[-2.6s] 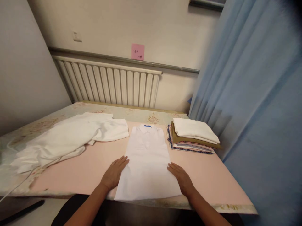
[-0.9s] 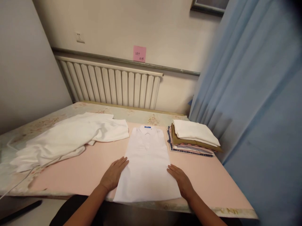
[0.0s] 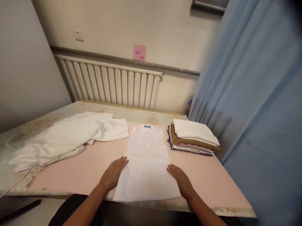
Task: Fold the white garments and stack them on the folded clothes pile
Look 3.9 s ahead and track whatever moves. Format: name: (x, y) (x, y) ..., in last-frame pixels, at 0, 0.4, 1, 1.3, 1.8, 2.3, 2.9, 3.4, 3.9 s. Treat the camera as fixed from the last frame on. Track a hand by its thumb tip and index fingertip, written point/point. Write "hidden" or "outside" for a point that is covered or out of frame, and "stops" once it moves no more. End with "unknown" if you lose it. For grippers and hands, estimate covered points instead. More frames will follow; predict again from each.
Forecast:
white collared shirt: (147, 161) (147, 161) (147, 161) (147, 161) (147, 161) (147, 161) (149, 182) (150, 162) (147, 157)
left hand: (122, 170)/(129, 161) (121, 170)/(128, 161) (122, 170)/(128, 161) (122, 170)/(128, 161) (122, 171)/(128, 161) (123, 171)/(129, 162) (120, 193)/(126, 186) (125, 160)/(126, 165) unknown
right hand: (174, 177)/(167, 169) (174, 177)/(167, 169) (174, 176)/(167, 170) (174, 177)/(167, 170) (174, 177)/(167, 170) (174, 177)/(167, 170) (182, 195)/(174, 190) (177, 163)/(174, 167) (168, 153)/(169, 158)

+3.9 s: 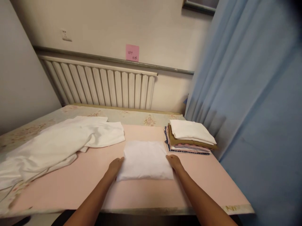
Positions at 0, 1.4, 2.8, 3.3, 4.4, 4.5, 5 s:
white collared shirt: (145, 161) (144, 167) stops
right hand: (167, 156)/(168, 161) (172, 171)/(172, 169) (156, 173)/(154, 165) stops

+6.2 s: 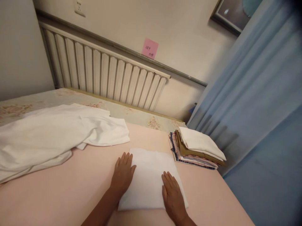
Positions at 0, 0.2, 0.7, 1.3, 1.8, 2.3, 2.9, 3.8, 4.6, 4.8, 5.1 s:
left hand: (133, 165)/(132, 156) (139, 169)/(140, 159) (155, 197)/(159, 181) (149, 191)/(154, 177) (147, 188)/(151, 175) (145, 182)/(147, 169) (143, 180)/(144, 167) (139, 175)/(138, 164) (134, 173)/(134, 162) (133, 174)/(133, 162) (128, 168)/(131, 161)
right hand: (165, 187)/(161, 175) (165, 187)/(162, 175) (165, 187)/(161, 175) (157, 188)/(153, 176) (160, 188)/(159, 174) (159, 175)/(160, 164) (161, 160)/(163, 153) (140, 161)/(136, 154) (133, 159)/(129, 154) (133, 157)/(128, 151) (132, 157)/(129, 150)

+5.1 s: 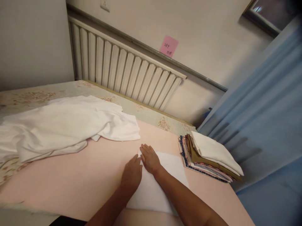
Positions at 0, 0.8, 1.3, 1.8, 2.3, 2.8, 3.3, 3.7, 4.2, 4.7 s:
left hand: (138, 166)/(140, 158) (134, 174)/(136, 170) (131, 193)/(134, 186) (131, 198)/(135, 190) (131, 174)/(132, 168) (143, 173)/(148, 159) (143, 171)/(146, 158) (146, 171)/(146, 159) stops

